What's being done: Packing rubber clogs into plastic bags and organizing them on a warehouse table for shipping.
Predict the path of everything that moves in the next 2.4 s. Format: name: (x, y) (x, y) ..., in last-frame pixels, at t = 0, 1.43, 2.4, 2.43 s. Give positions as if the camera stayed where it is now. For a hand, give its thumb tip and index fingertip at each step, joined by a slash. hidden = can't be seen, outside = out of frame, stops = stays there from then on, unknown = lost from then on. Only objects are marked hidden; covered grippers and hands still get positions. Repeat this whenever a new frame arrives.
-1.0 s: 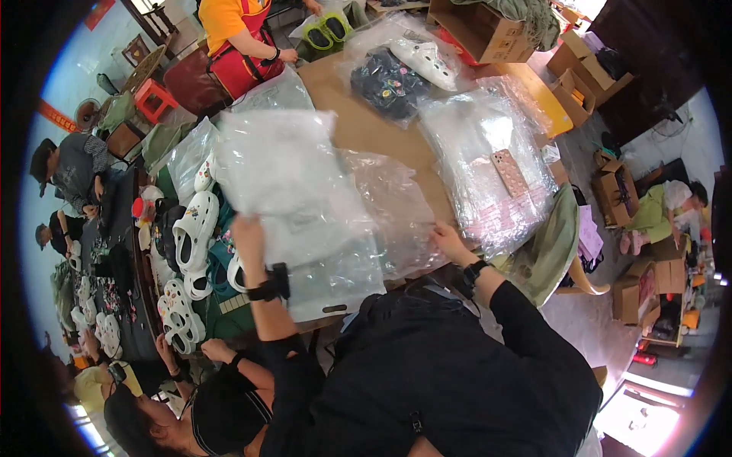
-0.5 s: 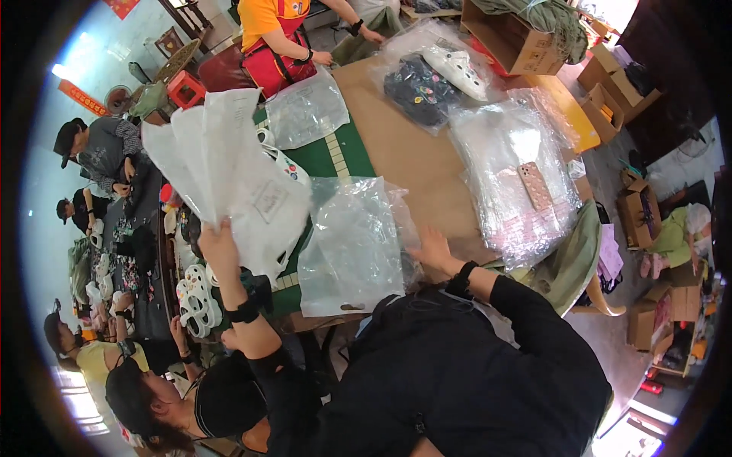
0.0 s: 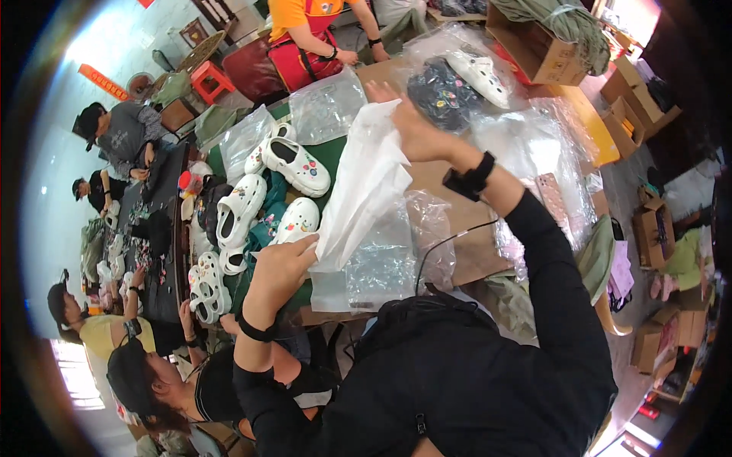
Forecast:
stack of white frosted plastic bags: (364, 183) (277, 60) (321, 108) (321, 108)
left hand: (303, 264)/(311, 254) (387, 282)/(391, 263) stops
right hand: (379, 156)/(367, 95) (321, 40)/(320, 35) (364, 178)/(361, 166) (371, 183)/(365, 168)

